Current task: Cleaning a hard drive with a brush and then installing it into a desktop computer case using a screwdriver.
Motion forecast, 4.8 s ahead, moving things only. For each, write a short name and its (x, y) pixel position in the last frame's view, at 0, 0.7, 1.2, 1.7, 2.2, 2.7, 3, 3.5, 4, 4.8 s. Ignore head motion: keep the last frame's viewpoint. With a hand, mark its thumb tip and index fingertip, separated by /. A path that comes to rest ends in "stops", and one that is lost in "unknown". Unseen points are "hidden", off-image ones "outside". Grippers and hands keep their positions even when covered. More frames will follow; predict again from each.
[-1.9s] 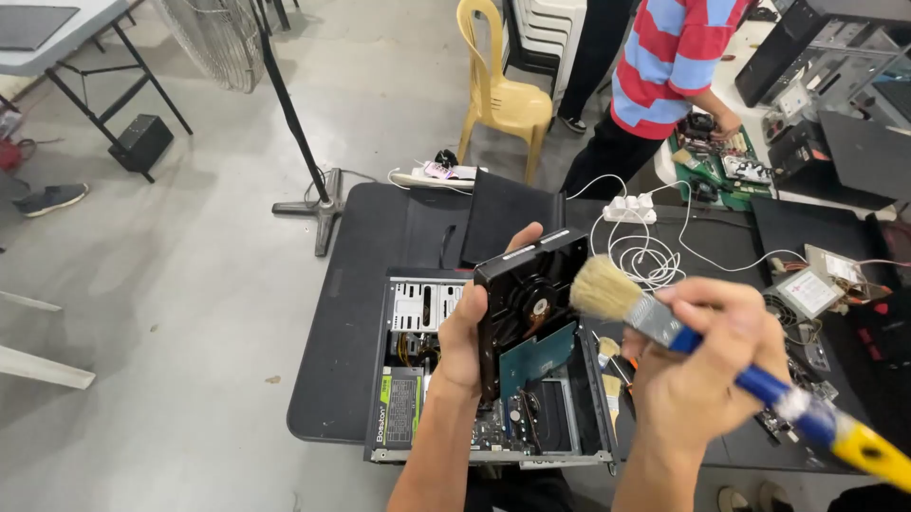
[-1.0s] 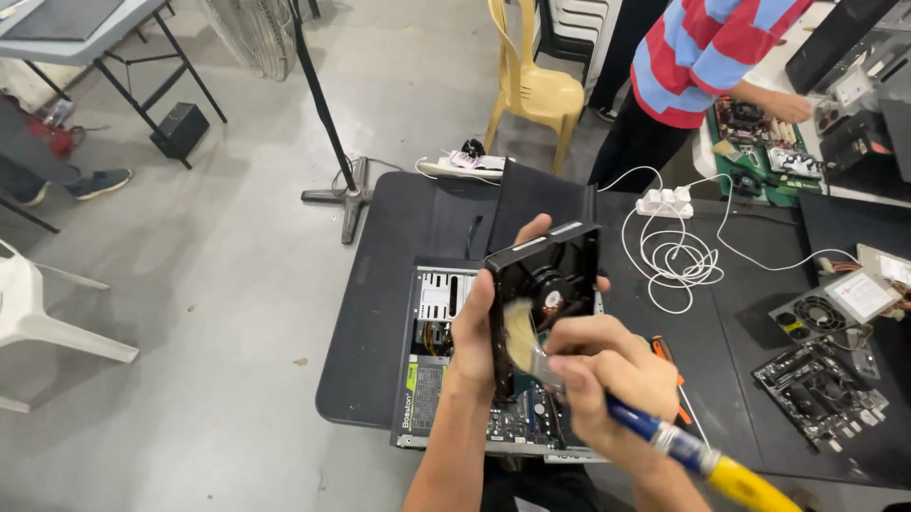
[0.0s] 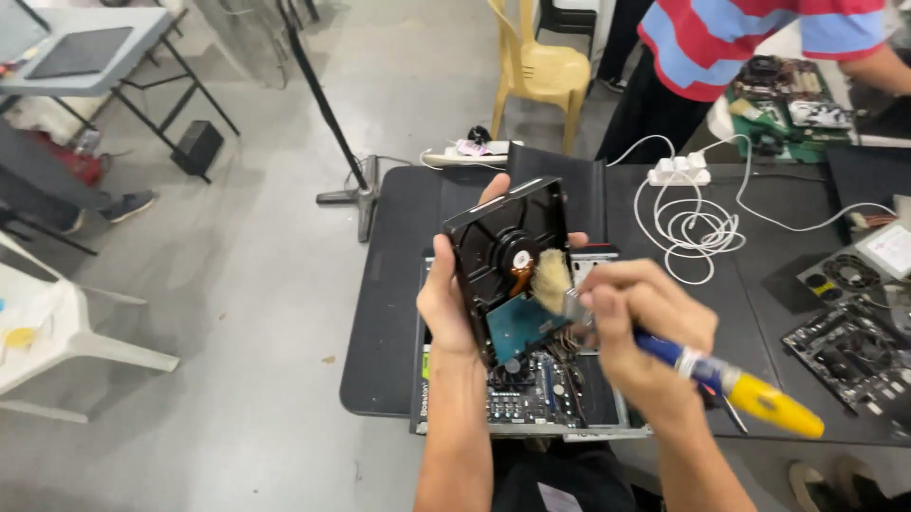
hard drive: (512, 270) (532, 247) (535, 232) (562, 247) (544, 281) (538, 281) (539, 272) (540, 288) (556, 295) (537, 301)
large brush with blue and yellow handle: (672, 353) (638, 360) (758, 358) (756, 363) (705, 378) (690, 383) (672, 411) (714, 389) (770, 383) (707, 366)
left hand: (442, 238)/(507, 176) (454, 213)/(525, 164) (473, 181)/(515, 127) (516, 212)/(561, 151) (466, 247)/(542, 192) (466, 265)/(528, 199) (467, 275)/(528, 193) (467, 272)/(522, 196) (471, 252)/(545, 195) (479, 309)/(545, 241)
right hand: (601, 293)/(594, 329) (551, 287)/(555, 331) (694, 278)/(650, 304) (664, 268)/(624, 320) (600, 296)/(607, 353) (606, 296)/(580, 339) (558, 330)/(582, 388) (617, 335)/(620, 366) (713, 325)/(684, 300) (660, 272)/(631, 299)

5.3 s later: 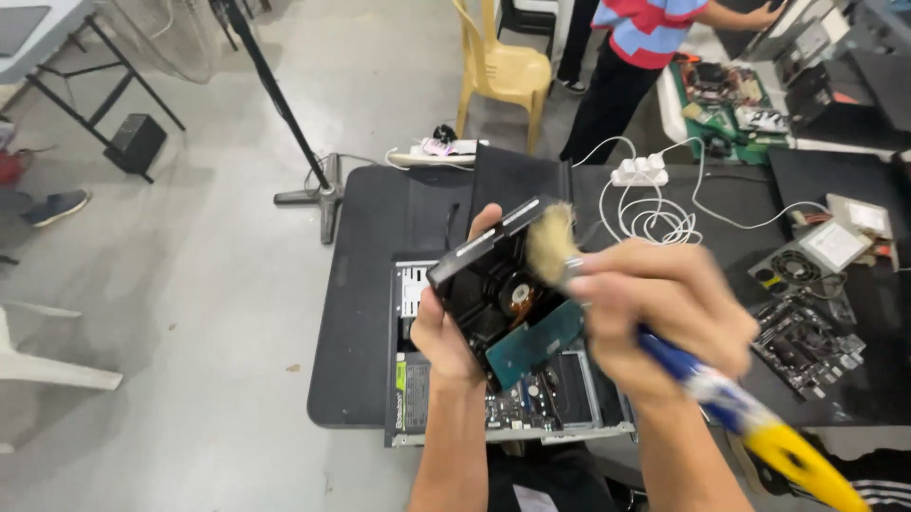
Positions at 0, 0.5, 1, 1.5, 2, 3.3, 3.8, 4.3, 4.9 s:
hard drive: (505, 296) (471, 285) (475, 283) (501, 278) (533, 268) (515, 258) (524, 279) (521, 288) (511, 279)
large brush with blue and yellow handle: (683, 367) (634, 377) (634, 379) (690, 354) (739, 312) (681, 292) (705, 265) (687, 283) (654, 301)
left hand: (432, 289)/(497, 209) (385, 277)/(449, 202) (395, 280)/(452, 200) (432, 286)/(482, 202) (471, 251)/(521, 182) (457, 240)/(509, 166) (474, 251)/(529, 182) (472, 235)/(525, 179) (466, 236)/(506, 179)
right hand: (598, 290)/(578, 288) (583, 309)/(564, 312) (617, 297)/(554, 298) (677, 273)/(601, 282) (720, 241)/(649, 261) (629, 246)/(577, 282) (680, 208)/(614, 248) (672, 221)/(599, 249) (617, 263)/(572, 289)

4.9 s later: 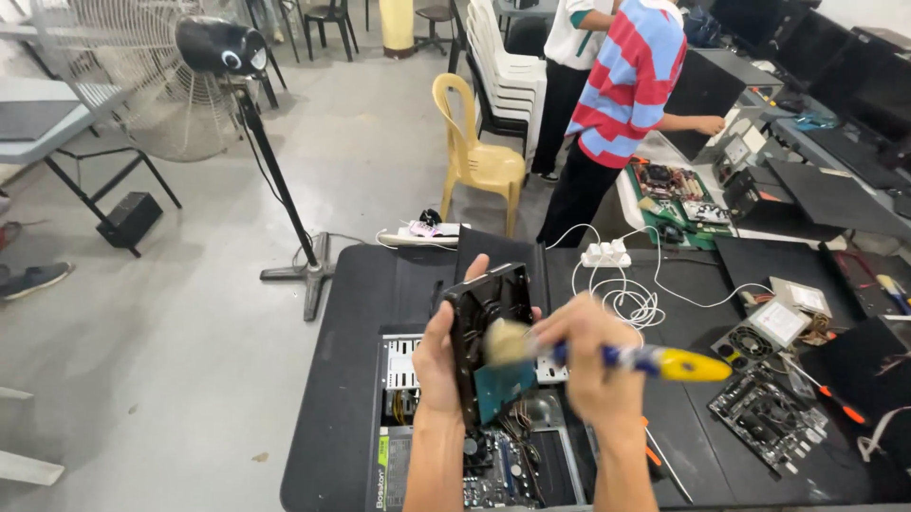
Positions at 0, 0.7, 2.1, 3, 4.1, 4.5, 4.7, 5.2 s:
hard drive: (491, 341) (514, 337) (482, 351) (460, 344) (514, 342) (527, 310) (511, 296) (510, 299)
large brush with blue and yellow handle: (609, 356) (593, 405) (605, 401) (578, 424) (625, 387) (661, 315) (651, 319) (542, 351)
left hand: (452, 303)/(485, 256) (463, 298)/(514, 258) (426, 319)/(481, 267) (412, 315)/(462, 272) (487, 310)/(536, 297) (479, 275)/(515, 240) (460, 262)/(498, 234) (464, 272)/(476, 273)
right hand: (576, 323)/(543, 348) (551, 375)/(521, 387) (551, 369)/(526, 397) (532, 378)/(512, 398) (594, 326)/(554, 347) (630, 261)/(604, 292) (638, 277)/(615, 314) (530, 332)/(544, 303)

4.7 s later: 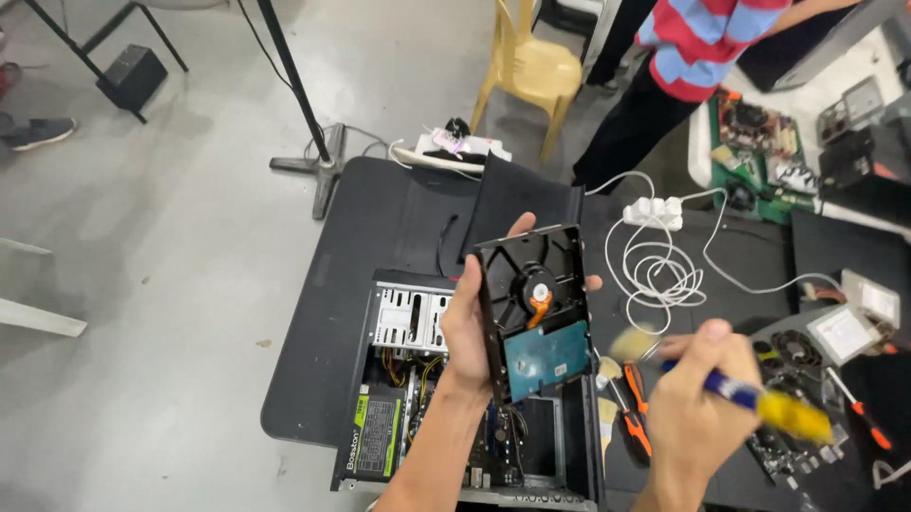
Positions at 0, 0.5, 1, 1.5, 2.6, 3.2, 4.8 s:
hard drive: (535, 313) (533, 301) (517, 393) (503, 380) (434, 396) (404, 432) (409, 447)
large brush with blue and yellow handle: (719, 384) (559, 378) outside outside (677, 389) (607, 439) hidden
left hand: (476, 256)/(536, 218) (480, 264)/(497, 248) (439, 325)/(561, 258) (404, 312)/(492, 239) (352, 351)/(420, 324) (383, 380)/(417, 378) (413, 391)/(435, 413)
right hand: (720, 324)/(668, 356) (550, 350)/(577, 317) (615, 471)/(535, 426) outside/(669, 473) (649, 333)/(602, 354) (589, 427)/(597, 412) outside

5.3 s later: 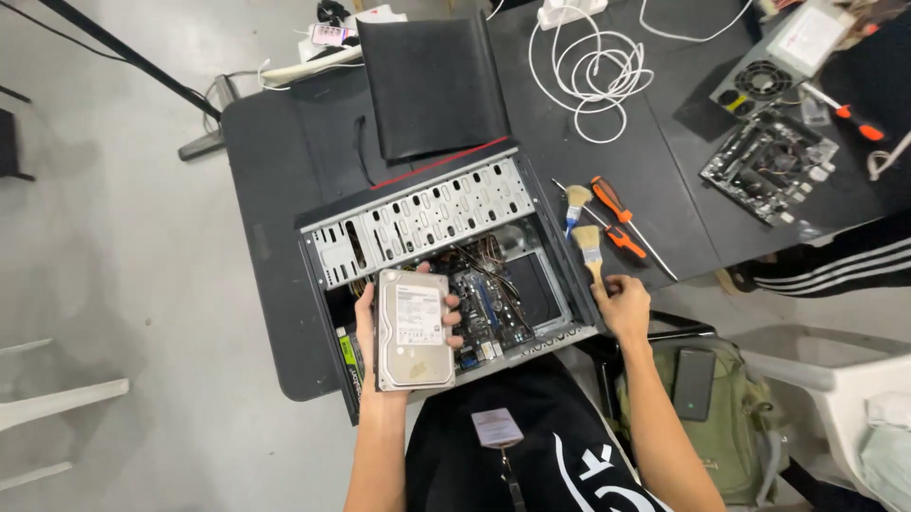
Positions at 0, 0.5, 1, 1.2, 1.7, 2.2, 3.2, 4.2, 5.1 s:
hard drive: (414, 330) (443, 279) (440, 272) (449, 284) (455, 334) (470, 352) (471, 306) (467, 353) (465, 369)
large brush with blue and yellow handle: hidden (575, 281) (609, 224) (685, 213) (667, 337) (631, 338) (552, 293) (630, 390) (628, 388)
left hand: (372, 284)/(431, 264) (403, 229)/(458, 216) (390, 228)/(447, 204) (397, 241)/(448, 214) (404, 287)/(473, 251) (433, 310)/(487, 264) (439, 252)/(438, 227) (444, 377)/(500, 286) (446, 412)/(492, 258)
right hand: (597, 288)/(609, 282) (561, 261)/(575, 263) (605, 219)/(609, 219) (692, 191)/(671, 154) (682, 292)/(625, 350) (608, 284)/(565, 301) (521, 299)/(506, 272) (583, 322)/(536, 316) (599, 318)/(556, 289)

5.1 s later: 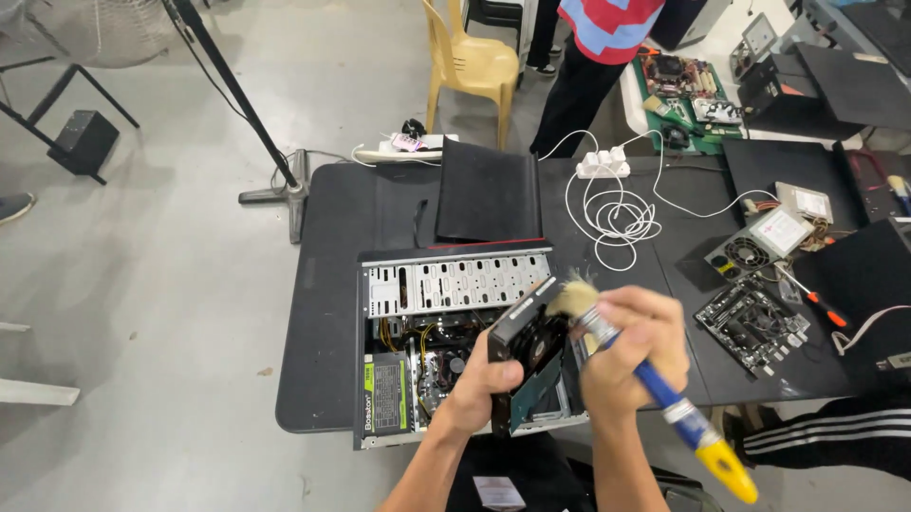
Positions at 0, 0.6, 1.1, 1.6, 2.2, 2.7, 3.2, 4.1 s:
hard drive: (530, 356) (502, 343) (540, 336) (530, 284) (555, 249) (558, 299) (522, 325) (463, 318)
large brush with blue and yellow handle: (656, 387) (619, 395) (667, 362) (613, 279) (627, 225) (671, 276) (640, 333) (630, 393)
left hand: (523, 368)/(557, 287) (469, 340)/(547, 290) (498, 299)/(541, 304) (510, 256)/(544, 253) (523, 193)/(550, 176) (532, 219)/(587, 201) (463, 247)/(541, 209) (387, 270)/(474, 218)
right hand: (644, 321)/(605, 314) (571, 333)/(552, 359) (631, 312)/(594, 318) (570, 256)/(551, 272) (578, 204)/(585, 227) (603, 220)/(581, 239) (538, 299)/(548, 314) (530, 343)/(519, 369)

